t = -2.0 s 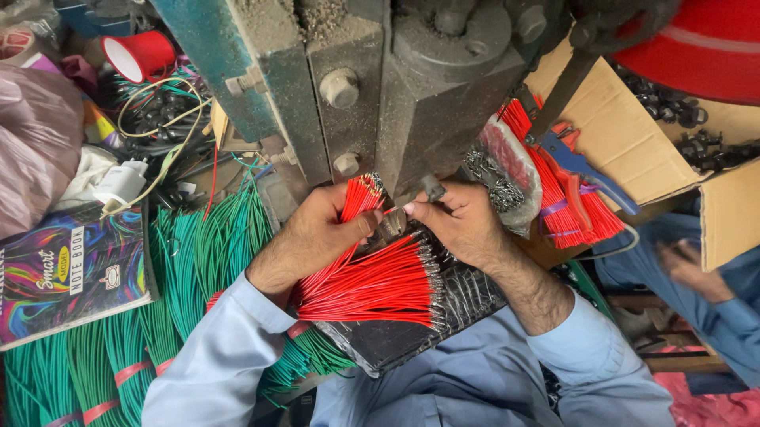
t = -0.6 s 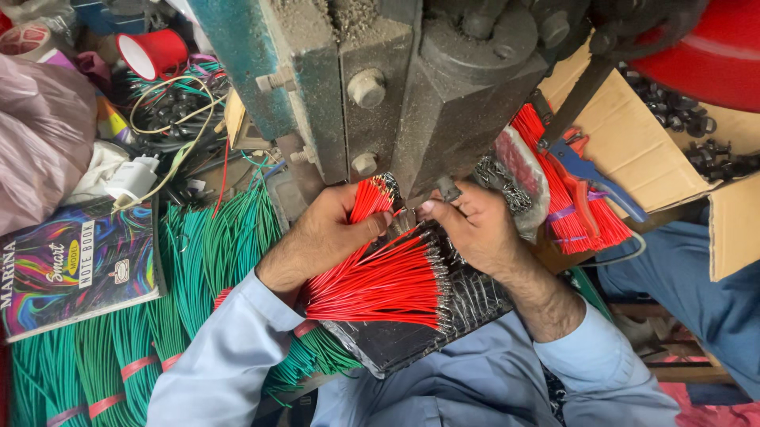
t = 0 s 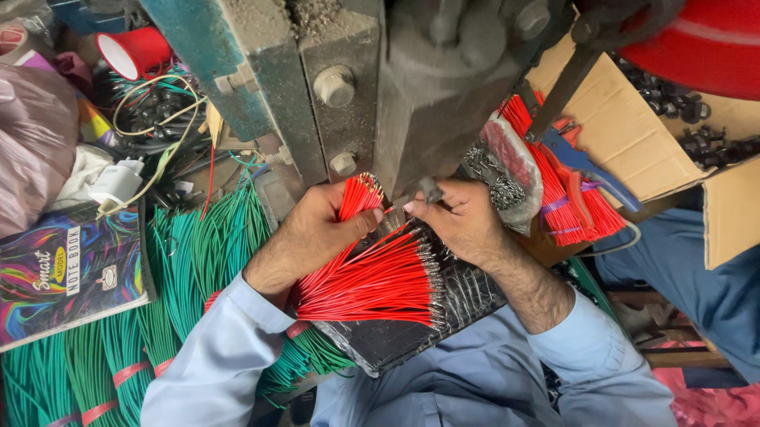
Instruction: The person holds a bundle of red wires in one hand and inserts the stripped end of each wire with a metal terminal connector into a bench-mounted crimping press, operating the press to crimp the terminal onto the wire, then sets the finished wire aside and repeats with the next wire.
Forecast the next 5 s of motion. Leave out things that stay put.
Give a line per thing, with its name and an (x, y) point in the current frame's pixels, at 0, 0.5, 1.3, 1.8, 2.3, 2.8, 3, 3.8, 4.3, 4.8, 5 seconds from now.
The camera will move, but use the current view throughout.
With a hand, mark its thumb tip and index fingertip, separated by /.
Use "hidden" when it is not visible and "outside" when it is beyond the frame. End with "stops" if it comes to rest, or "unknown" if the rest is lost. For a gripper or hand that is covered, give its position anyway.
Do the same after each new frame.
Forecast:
left hand: (379, 217)/(379, 218) (382, 220)/(384, 220) (380, 218)/(382, 215) (380, 217)/(380, 218) (385, 231)/(385, 219) (383, 223)/(384, 220) (383, 221)/(385, 219) (379, 216)/(379, 215) stops
right hand: (410, 207)/(417, 208) (465, 236)/(460, 221) (433, 206)/(427, 198) (418, 208)/(419, 211) (448, 219)/(438, 210) (457, 216)/(452, 205) (464, 223)/(459, 210) (420, 205)/(419, 203) (419, 204)/(415, 195) (409, 208)/(414, 210) (413, 207)/(409, 206)

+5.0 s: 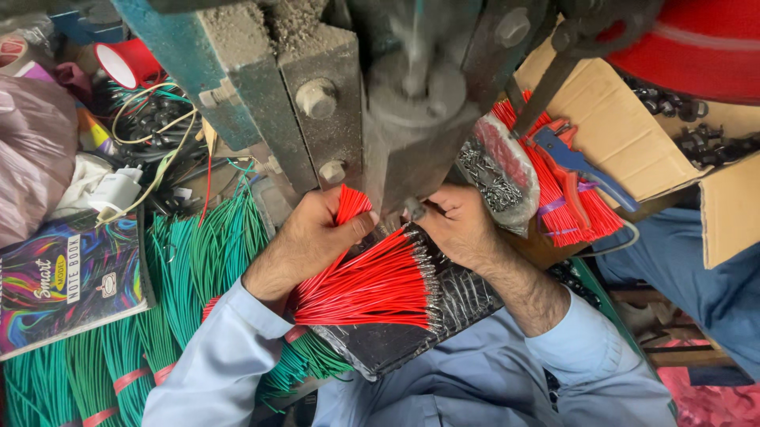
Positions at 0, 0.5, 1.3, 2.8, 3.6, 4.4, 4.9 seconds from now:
left hand: (375, 217)/(366, 225) (380, 225)/(377, 225) stops
right hand: (411, 209)/(407, 209) (436, 223)/(430, 213) (460, 214)/(458, 197) (418, 223)/(410, 215) (453, 225)/(449, 219) (410, 210)/(413, 212) (425, 225)/(416, 218)

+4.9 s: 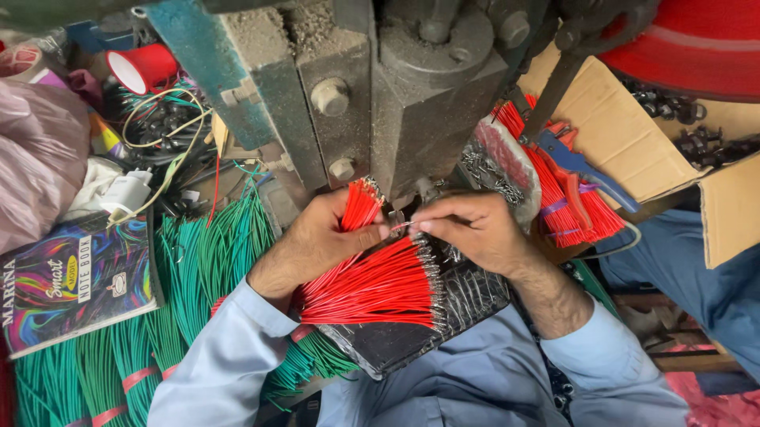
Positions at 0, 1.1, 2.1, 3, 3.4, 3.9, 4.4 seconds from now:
left hand: (384, 232)/(380, 223) (381, 220)/(381, 223) (377, 220)/(376, 220) (383, 225)/(383, 219) (382, 220)/(382, 222) (380, 218)/(380, 220) (384, 213)/(378, 224)
right hand: (428, 226)/(420, 220) (414, 211)/(417, 210) (409, 210)/(413, 211) (446, 212)/(443, 202) (413, 210)/(416, 213) (412, 211)/(414, 212) (453, 236)/(443, 227)

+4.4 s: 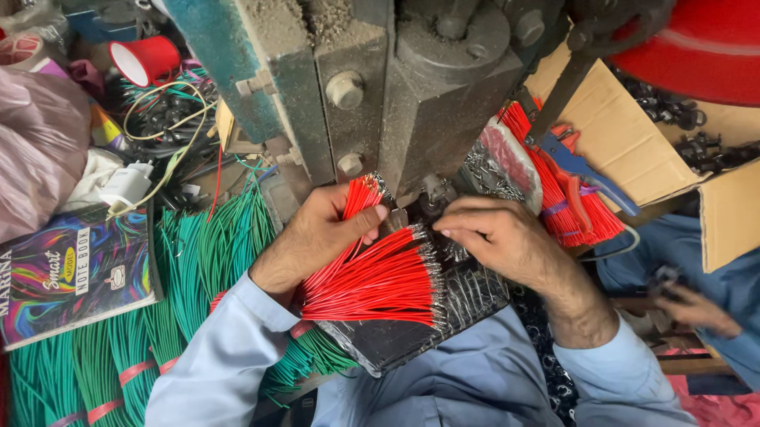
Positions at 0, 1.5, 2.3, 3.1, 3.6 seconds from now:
left hand: (385, 211)/(379, 223) (383, 217)/(381, 221) (386, 228)/(387, 223) (385, 219)/(386, 218) (381, 221)/(385, 217)
right hand: (453, 236)/(443, 227) (414, 207)/(416, 213) (452, 235)/(447, 229) (456, 211)/(443, 209) (426, 202)/(420, 199)

